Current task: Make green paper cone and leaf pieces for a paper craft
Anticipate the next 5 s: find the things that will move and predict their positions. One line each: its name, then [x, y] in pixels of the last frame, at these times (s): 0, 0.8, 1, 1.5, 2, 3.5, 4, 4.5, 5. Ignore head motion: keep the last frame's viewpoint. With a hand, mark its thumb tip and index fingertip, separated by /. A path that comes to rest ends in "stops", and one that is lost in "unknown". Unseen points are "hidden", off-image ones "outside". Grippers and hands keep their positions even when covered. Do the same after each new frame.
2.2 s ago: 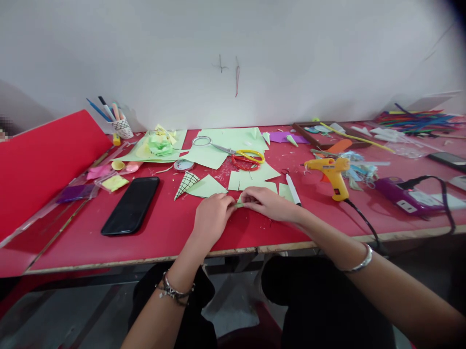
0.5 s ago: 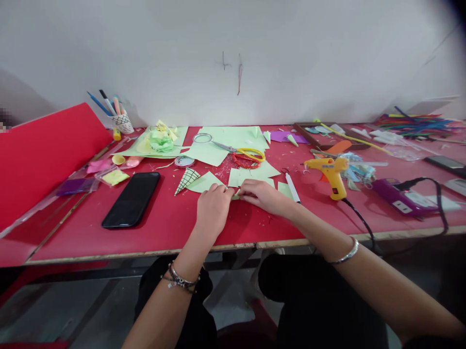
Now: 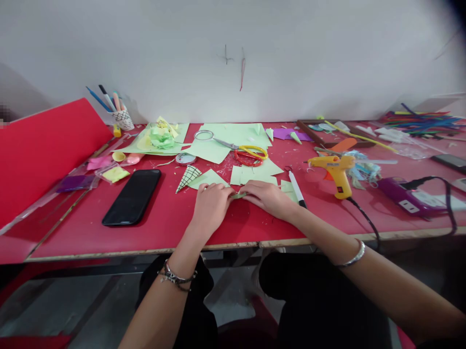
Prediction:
green fringed paper leaf piece: [237, 196] [240, 196] [239, 196] [239, 196] [238, 195] [244, 194] [202, 168] [228, 177] [243, 182]
left hand: [232, 196]/[234, 195] [234, 198]/[234, 199] [234, 197]/[234, 200] [237, 196]/[231, 209] [240, 197]/[233, 207] [252, 198]/[250, 189] [212, 172]/[210, 168] [231, 184]/[226, 170] [239, 195]/[242, 186]
right hand: [243, 197]/[238, 197] [242, 198]/[239, 197] [243, 198]/[240, 198] [243, 198]/[244, 197] [247, 194]/[246, 196] [250, 198]/[244, 189] [274, 184]/[266, 181] [246, 160]/[243, 141] [246, 187]/[247, 173]

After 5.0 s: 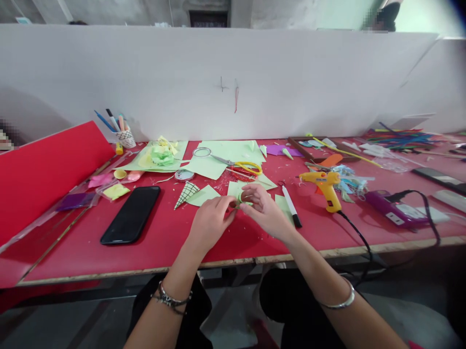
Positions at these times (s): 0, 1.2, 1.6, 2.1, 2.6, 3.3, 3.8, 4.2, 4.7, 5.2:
green fringed paper leaf piece: [239, 199] [244, 206] [240, 205] [242, 204] [242, 204] [244, 206] [247, 206] [247, 209] [247, 209] [242, 214]
left hand: [236, 211]/[238, 203] [247, 216]/[233, 225] [236, 211]/[233, 216] [238, 213]/[238, 214] [231, 205]/[231, 210] [234, 213]/[238, 212] [242, 217]/[240, 213] [234, 209]/[237, 204] [232, 212]/[236, 211] [225, 204]/[229, 202]
right hand: [241, 204]/[242, 190] [249, 208]/[246, 200] [249, 207]/[246, 200] [249, 207]/[248, 200] [253, 206]/[252, 204] [252, 206]/[251, 190] [248, 208]/[244, 198] [246, 215]/[240, 201] [245, 216]/[241, 202] [244, 221]/[238, 213]

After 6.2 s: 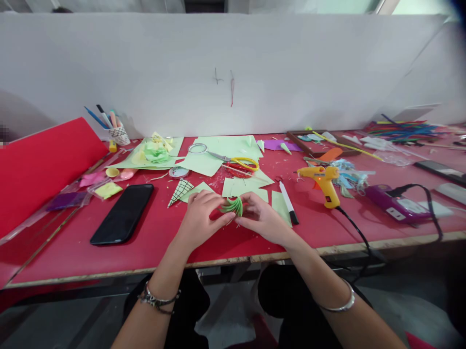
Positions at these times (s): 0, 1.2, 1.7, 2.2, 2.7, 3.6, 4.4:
green fringed paper leaf piece: [233, 207] [228, 206] [235, 207] [228, 209] [236, 215] stops
green paper cone with black grid: [180, 190] [180, 190] [180, 190] [180, 190] [180, 190] [180, 190] [192, 181]
left hand: [235, 213]/[228, 208] [220, 212]/[227, 201] [230, 214]/[230, 205] [234, 218]/[234, 200] [236, 223]/[237, 203] [212, 201]/[215, 189] [200, 187]/[196, 179]
right hand: [237, 220]/[238, 206] [239, 215]/[238, 209] [237, 216]/[241, 211] [239, 216]/[237, 211] [242, 209]/[238, 208] [233, 224]/[231, 211] [236, 227]/[230, 205]

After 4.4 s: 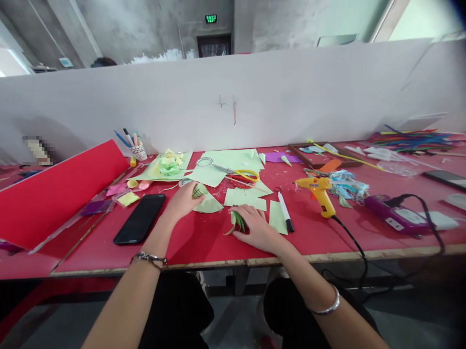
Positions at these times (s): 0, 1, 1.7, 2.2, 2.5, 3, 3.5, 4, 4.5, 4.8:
green fringed paper leaf piece: [238, 222] [240, 224] [243, 199] [229, 216] [226, 222] [228, 222] [226, 220] [229, 221] [227, 218] [229, 225]
green paper cone with black grid: [197, 191] [219, 221] [220, 218] [218, 220] [217, 223] [220, 224] [216, 225] [223, 226] [217, 225] [216, 229]
left hand: [205, 196]/[201, 189] [226, 227]/[225, 215] [227, 224]/[224, 212] [229, 226]/[228, 213] [228, 231]/[227, 214] [231, 232]/[230, 212] [230, 232]/[228, 214] [236, 236]/[234, 213] [231, 228]/[231, 216] [229, 228]/[234, 224]
right hand: [235, 232]/[230, 212] [236, 233]/[226, 210] [246, 203]/[249, 201] [239, 213]/[232, 213] [231, 224]/[228, 223] [232, 221]/[230, 219] [234, 223]/[227, 226] [232, 220]/[229, 224] [236, 229]/[226, 208] [235, 238]/[226, 217]

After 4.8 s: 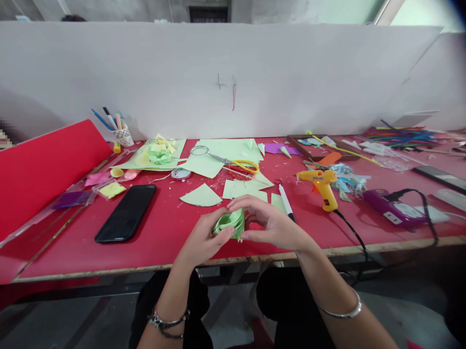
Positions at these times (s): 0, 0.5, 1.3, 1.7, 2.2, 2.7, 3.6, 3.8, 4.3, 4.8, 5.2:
green paper cone with black grid: [218, 227] [220, 227] [224, 224] [224, 223] [225, 230] [223, 229] [229, 229] stops
left hand: [232, 225]/[236, 219] [231, 221]/[237, 218] [238, 225]/[241, 211] [238, 227]/[237, 210] [241, 229]/[242, 222] [242, 225]/[240, 219] [246, 232]/[242, 214] [245, 229]/[240, 211] [235, 226]/[236, 213] [234, 225]/[234, 215] [247, 226]/[239, 216]
right hand: [241, 237]/[230, 213] [240, 235]/[232, 220] [242, 220]/[239, 220] [245, 219]/[235, 219] [247, 221]/[241, 210] [247, 226]/[249, 217] [242, 222]/[240, 225] [242, 218]/[243, 221] [240, 218]/[241, 222] [239, 214]/[236, 215] [242, 215]/[235, 217]

